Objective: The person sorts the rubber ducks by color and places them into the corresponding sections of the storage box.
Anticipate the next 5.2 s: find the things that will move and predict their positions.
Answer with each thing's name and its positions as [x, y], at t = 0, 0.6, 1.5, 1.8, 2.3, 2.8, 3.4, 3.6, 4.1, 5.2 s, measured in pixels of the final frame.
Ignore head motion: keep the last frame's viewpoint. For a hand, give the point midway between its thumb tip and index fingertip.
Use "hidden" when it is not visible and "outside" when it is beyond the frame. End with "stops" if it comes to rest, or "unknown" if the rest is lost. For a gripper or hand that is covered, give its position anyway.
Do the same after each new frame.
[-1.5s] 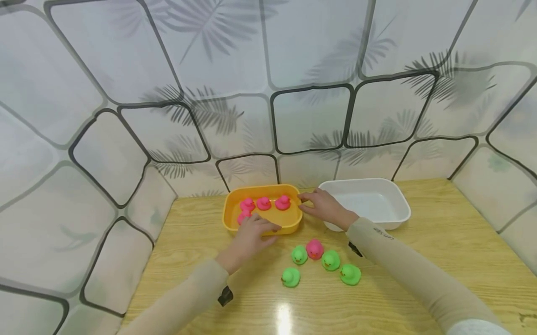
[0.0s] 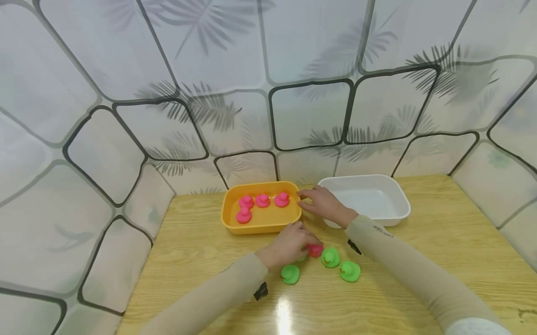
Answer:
pink rubber duck: [315, 249] [316, 250] [312, 250] [301, 244] [281, 223] [267, 210] [262, 210] [262, 214] stops
left hand: [316, 248] [317, 249] [313, 250] [303, 243] [283, 223] [269, 208] [264, 206] [264, 210] stops

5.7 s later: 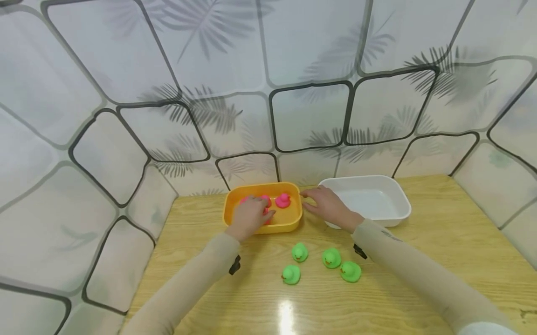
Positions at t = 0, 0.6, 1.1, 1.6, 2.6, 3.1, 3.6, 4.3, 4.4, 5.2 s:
green rubber duck: [351, 272] [351, 272] [351, 272] [351, 272] [351, 272] [350, 272] [353, 273] [356, 234] [355, 226] [348, 197]
left hand: [271, 211] [301, 210] [313, 201] [316, 203] [320, 205] stops
right hand: [301, 199] [319, 205] [335, 215] [343, 222] [345, 265] [345, 269] [348, 271] [355, 231] [354, 224] [345, 195]

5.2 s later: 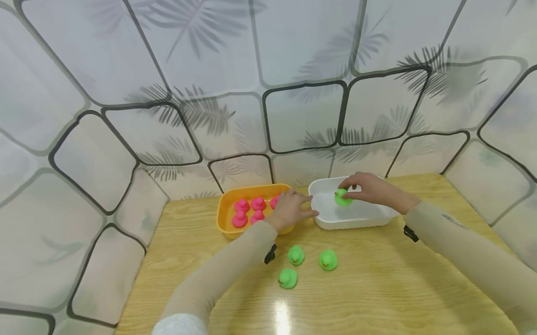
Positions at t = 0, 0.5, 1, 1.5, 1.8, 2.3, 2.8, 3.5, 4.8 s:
green rubber duck: [343, 197] [334, 194] [330, 195] stops
right hand: [340, 195] [330, 193] [328, 194] [326, 195] [325, 194] [331, 192] [336, 207] [333, 238] [327, 261]

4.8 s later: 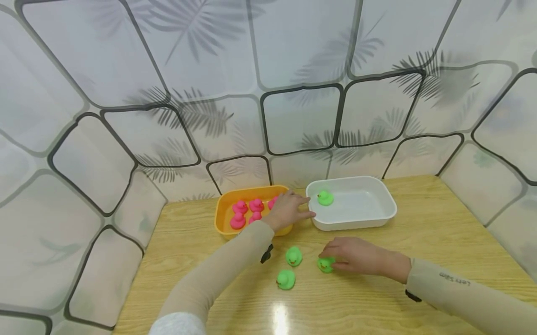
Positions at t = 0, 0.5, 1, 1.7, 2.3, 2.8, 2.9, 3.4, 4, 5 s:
green rubber duck: [326, 263] [329, 267] [337, 271] [351, 263] [358, 233] [357, 206] [356, 202] [355, 190] [349, 188] [339, 199]
right hand: [325, 261] [327, 265] [333, 270] [348, 262] [356, 231] [355, 204] [354, 201] [351, 189] [345, 187] [339, 195]

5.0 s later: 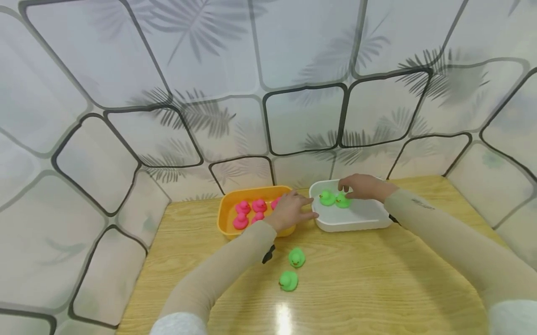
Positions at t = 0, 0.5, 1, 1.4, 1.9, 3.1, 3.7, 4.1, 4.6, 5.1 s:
green rubber duck: [296, 258] [296, 258] [296, 258] [296, 258] [296, 258] [303, 258] [316, 264] [330, 266] [349, 241] [348, 211]
right hand: [343, 196] [345, 197] [340, 212] [333, 233] [317, 249] [304, 257] [314, 264] [328, 265] [346, 241] [347, 210]

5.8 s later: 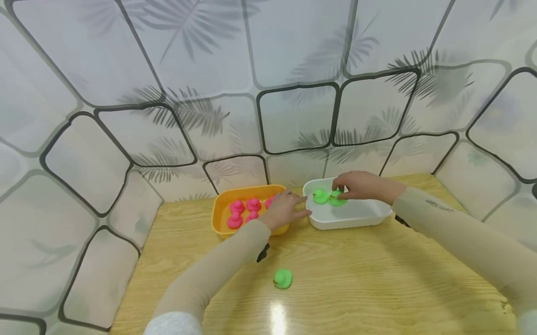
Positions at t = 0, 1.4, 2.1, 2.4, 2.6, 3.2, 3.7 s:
right hand: [336, 196] [333, 205] [333, 202] [328, 207] [325, 215] [311, 247] [295, 268]

